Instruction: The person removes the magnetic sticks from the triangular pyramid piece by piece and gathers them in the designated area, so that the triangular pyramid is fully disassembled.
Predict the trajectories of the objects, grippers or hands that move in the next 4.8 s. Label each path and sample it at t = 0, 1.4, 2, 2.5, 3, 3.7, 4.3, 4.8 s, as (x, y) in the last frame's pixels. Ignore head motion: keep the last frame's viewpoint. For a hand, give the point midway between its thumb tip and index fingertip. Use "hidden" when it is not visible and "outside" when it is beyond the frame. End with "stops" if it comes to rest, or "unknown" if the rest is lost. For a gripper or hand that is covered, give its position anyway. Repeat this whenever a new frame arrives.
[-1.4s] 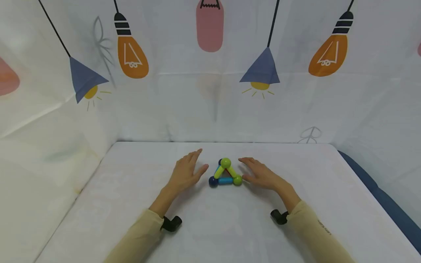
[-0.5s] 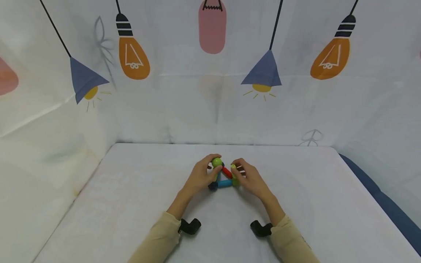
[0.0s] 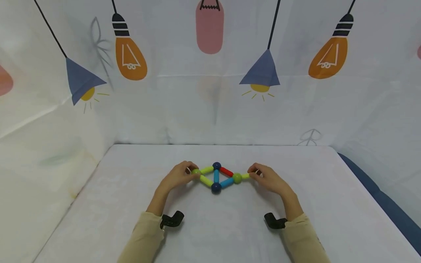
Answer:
green magnetic ball: (196, 173) (201, 180) (199, 176) (204, 154) (207, 155) (204, 156) stops
green magnetic ball: (237, 178) hidden (248, 181) stops
dark blue magnetic ball: (216, 188) (216, 188) (220, 190) (225, 186) stops
lime magnetic stick: (206, 181) (212, 186) (211, 191) (211, 190) (212, 191) (213, 191) (198, 174) (186, 169)
lime magnetic stick: (207, 170) (215, 170) stops
lime magnetic stick: (247, 176) (261, 186) stops
left hand: (199, 174) (203, 184) (202, 179) (207, 156) (209, 155) (218, 194) (202, 178) (187, 172)
right hand: (250, 177) (214, 172) (211, 193) (218, 193) (220, 195) (220, 195) stops

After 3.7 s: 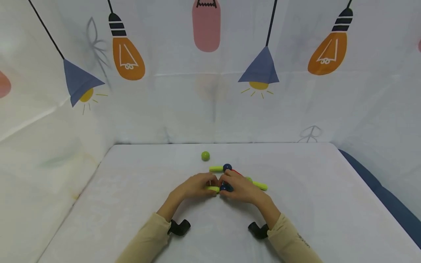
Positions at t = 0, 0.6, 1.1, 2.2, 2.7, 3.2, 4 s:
dark blue magnetic ball: (225, 188) (226, 188) (226, 186) (227, 195) (227, 197) (229, 201) (229, 201)
lime magnetic stick: (213, 189) (198, 173) (185, 168) stops
lime magnetic stick: (216, 169) (216, 169) (216, 169) (217, 173) (216, 173) (200, 171) (185, 171)
left hand: (218, 193) (202, 177) (187, 171) (220, 175) (218, 175) (203, 173) (187, 174)
right hand: (220, 193) (221, 193) (222, 191) (229, 172) (226, 174) (226, 174) (229, 179)

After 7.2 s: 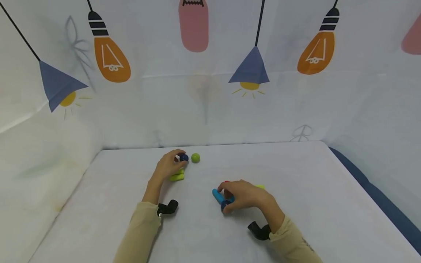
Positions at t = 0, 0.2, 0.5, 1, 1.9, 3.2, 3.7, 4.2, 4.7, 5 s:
dark blue magnetic ball: (184, 158) (185, 157) (185, 158) (175, 160) stops
dark blue magnetic ball: (225, 205) (224, 204) (222, 203) (219, 199) (218, 190) (218, 195) (218, 195) (218, 196) (215, 193) (209, 186)
light blue magnetic stick: (218, 196) (217, 196) (214, 194) (209, 192) (208, 192) (178, 184) (178, 183) (175, 183) stops
light blue magnetic stick: (231, 199) (230, 199) (229, 198) (226, 195) (226, 189) (224, 194) (225, 194) (229, 192) (226, 192) (222, 194)
red magnetic stick: (227, 181) (228, 182) (227, 181) (228, 177) (232, 174) (232, 178) hidden hidden hidden hidden
left hand: (185, 159) (186, 158) (186, 157) (192, 166) (206, 196) (174, 187) (174, 185) (196, 184) (218, 197) (213, 190)
right hand: (222, 206) (221, 205) (218, 204) (215, 200) (216, 193) (215, 200) (216, 200) (227, 197) (222, 196) (219, 200)

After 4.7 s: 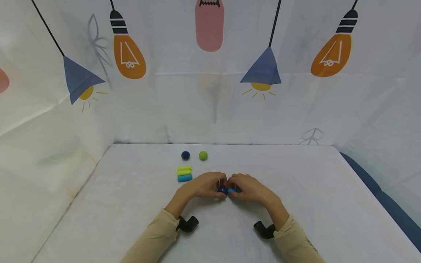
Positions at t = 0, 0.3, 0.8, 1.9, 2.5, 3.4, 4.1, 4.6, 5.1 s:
dark blue magnetic ball: (223, 191) (217, 183) (214, 161) (215, 157) stops
light blue magnetic stick: (234, 191) (230, 192) (222, 196) (221, 197) (222, 204) (236, 184) stops
red magnetic stick: hidden hidden hidden hidden (222, 185) (219, 190) (222, 190) (219, 194) (195, 184)
left hand: (226, 195) (221, 187) (217, 164) (226, 170) (226, 191) (218, 196) (223, 195) (218, 197) (192, 187)
right hand: (229, 194) (226, 198) (217, 202) (216, 203) (223, 203) (238, 193) (231, 188) stops

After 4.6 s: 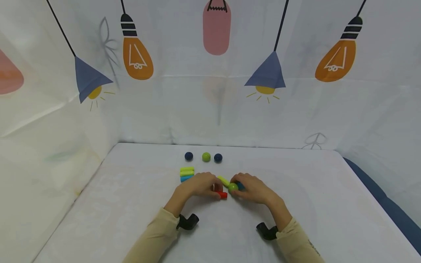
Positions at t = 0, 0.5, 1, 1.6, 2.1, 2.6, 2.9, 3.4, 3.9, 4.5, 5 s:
lime magnetic stick: (224, 181) (224, 181) (223, 181) (225, 182) (226, 184) (224, 186) (223, 187) (206, 185) (193, 186) (190, 186) (188, 187)
red magnetic stick: (222, 195) (198, 184) (191, 183) (189, 182) stops
left hand: (221, 198) (195, 187) (188, 185) (218, 185) (228, 188) (226, 190) (225, 191) (206, 188) (191, 188) (220, 183) (233, 189)

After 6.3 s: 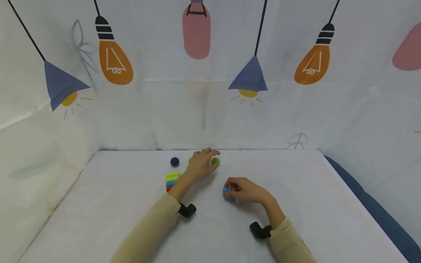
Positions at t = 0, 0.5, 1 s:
light blue magnetic stick: (227, 191) (223, 179) (205, 186)
left hand: (220, 162) (222, 183) (204, 189)
right hand: (226, 194) (227, 182) (223, 188)

